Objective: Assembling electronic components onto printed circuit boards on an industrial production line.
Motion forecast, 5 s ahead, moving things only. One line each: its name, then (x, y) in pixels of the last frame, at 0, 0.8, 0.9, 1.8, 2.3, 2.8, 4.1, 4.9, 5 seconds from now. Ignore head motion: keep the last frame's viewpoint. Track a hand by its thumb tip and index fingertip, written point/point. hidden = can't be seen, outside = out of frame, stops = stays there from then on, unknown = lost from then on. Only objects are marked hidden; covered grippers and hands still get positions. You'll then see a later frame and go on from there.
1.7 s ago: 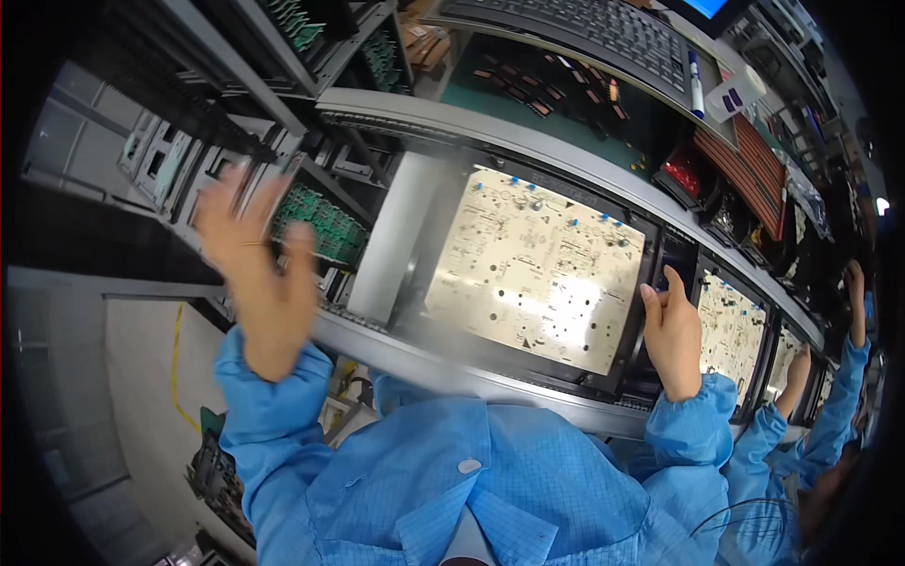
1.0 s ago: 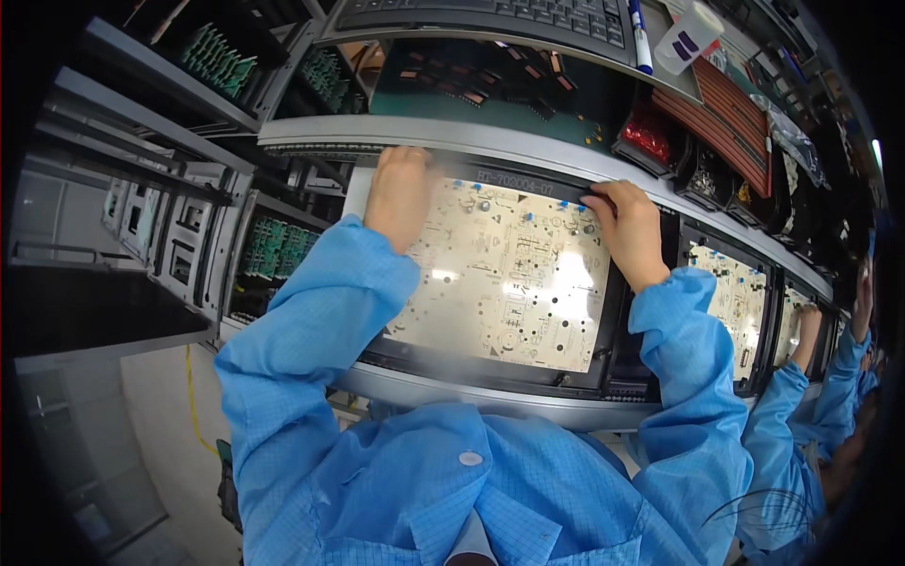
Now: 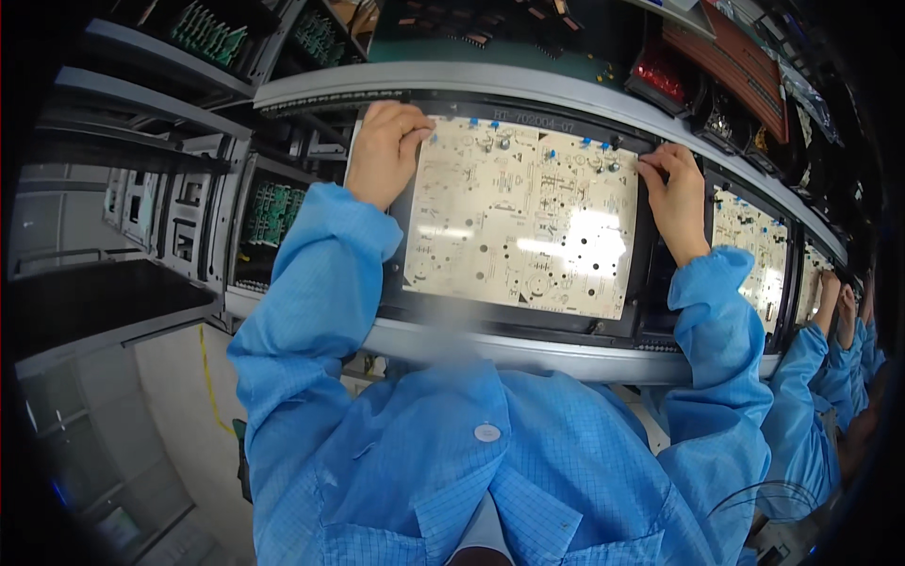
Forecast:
black transformer with copper top: hidden hidden hidden hidden hidden (508, 223) hidden (500, 261) (500, 262)
black transformer with copper top: hidden hidden hidden hidden hidden (572, 52) (604, 282) stops
left hand: (422, 129)/(426, 120) (409, 281)/(417, 272) (414, 276)/(418, 266) (497, 165)/(486, 134) (558, 63)/(556, 38) (495, 245)/(506, 198) (478, 270)/(505, 247) (484, 283)/(494, 263) (484, 281)/(497, 261)
right hand: (643, 164)/(648, 157) (601, 324)/(608, 325) (608, 311)/(616, 311) (638, 307)/(638, 301) (610, 70)/(611, 50) (574, 61)/(580, 39) (610, 304)/(611, 285) (649, 291)/(652, 269) (649, 290)/(650, 270)

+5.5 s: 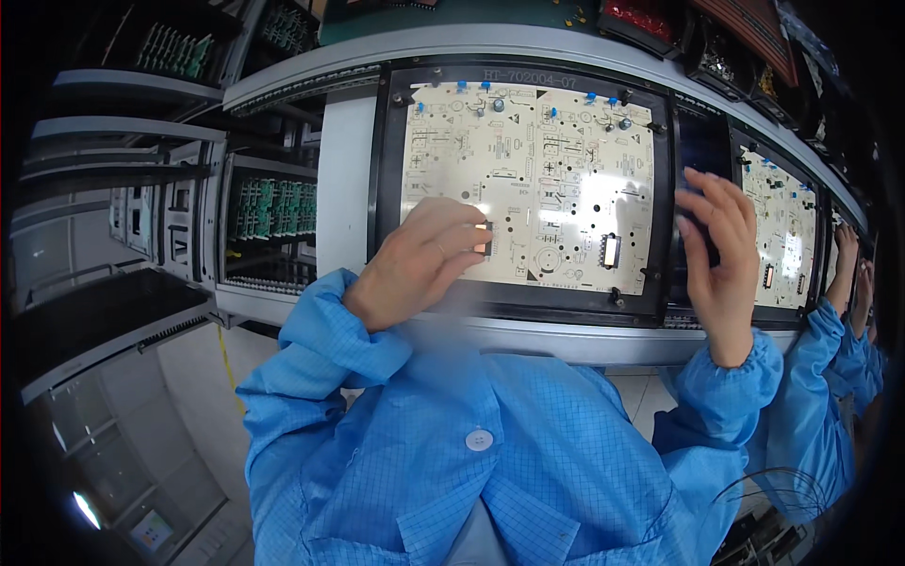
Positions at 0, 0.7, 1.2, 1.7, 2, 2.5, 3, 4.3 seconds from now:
black transformer with copper top: (484, 239) hidden hidden hidden (462, 246) stops
small black leaded component: hidden hidden hidden hidden hidden (548, 161) (545, 124) (556, 115)
tiny silver component: hidden hidden hidden hidden hidden (678, 195) (655, 194) hidden
left hand: (470, 259)/(485, 238) (581, 187)/(603, 158) (728, 14)/(730, 6) (730, 11)/(732, 1) (671, 77)/(681, 63) (538, 172)/(544, 159) (528, 137)/(534, 121) (544, 129)/(547, 114)
right hand: (691, 221)/(685, 196) (702, 62)/(693, 49) (681, 50)/(683, 48) (693, 58)/(693, 47) (687, 130)/(686, 120) (678, 205)/(681, 202) (663, 197)/(655, 198) (692, 202)/(685, 197)

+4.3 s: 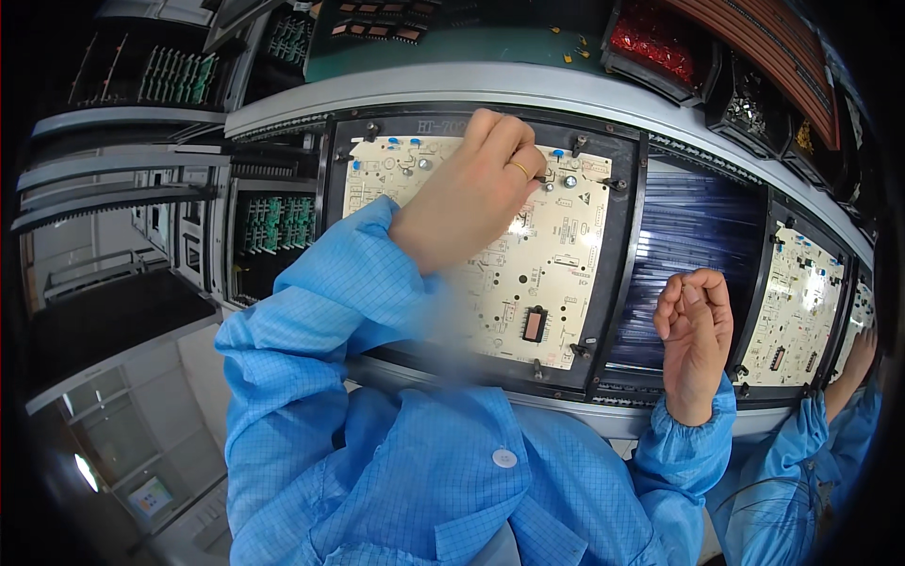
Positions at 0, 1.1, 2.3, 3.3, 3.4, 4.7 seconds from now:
small black leaded component: (542, 178) (548, 184) (560, 185) stops
small black leaded component: hidden hidden hidden (480, 225) (480, 225) (430, 210)
left hand: (533, 188)/(537, 171) (543, 191)/(540, 179) (545, 196)/(545, 187) (449, 225)/(463, 204) (457, 230)/(469, 208) (425, 220)/(432, 207)
right hand: (694, 285)/(687, 279) (693, 284)/(687, 277) (696, 285)/(690, 278) (658, 280)/(656, 264) (652, 276)/(649, 260) (641, 337)/(635, 324)

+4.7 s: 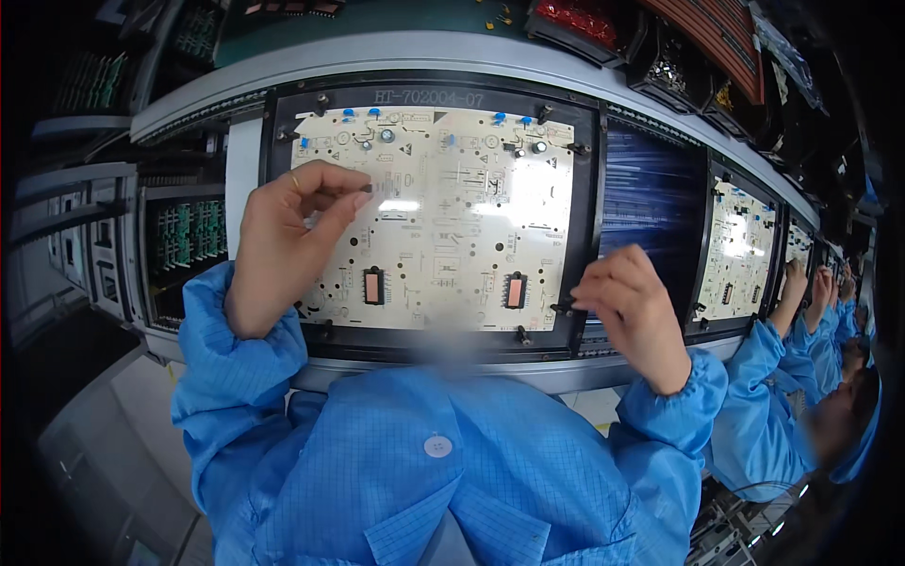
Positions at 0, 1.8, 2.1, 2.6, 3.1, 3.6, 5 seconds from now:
small black leaded component: (366, 188) (373, 144) (379, 143) (384, 145) (386, 146) (392, 142) (398, 144)
left hand: (361, 201)/(366, 187) (363, 154)/(368, 137) (365, 152)/(372, 135) (375, 153)/(379, 137) (363, 164)/(376, 148) (388, 155)/(388, 141) (381, 158)/(388, 142)
right hand: (597, 297)/(592, 284) (595, 283)/(597, 271) (599, 278)/(600, 269) (600, 275)/(602, 267) (601, 271)/(602, 265) (601, 268)/(604, 262) (608, 267)/(609, 261)

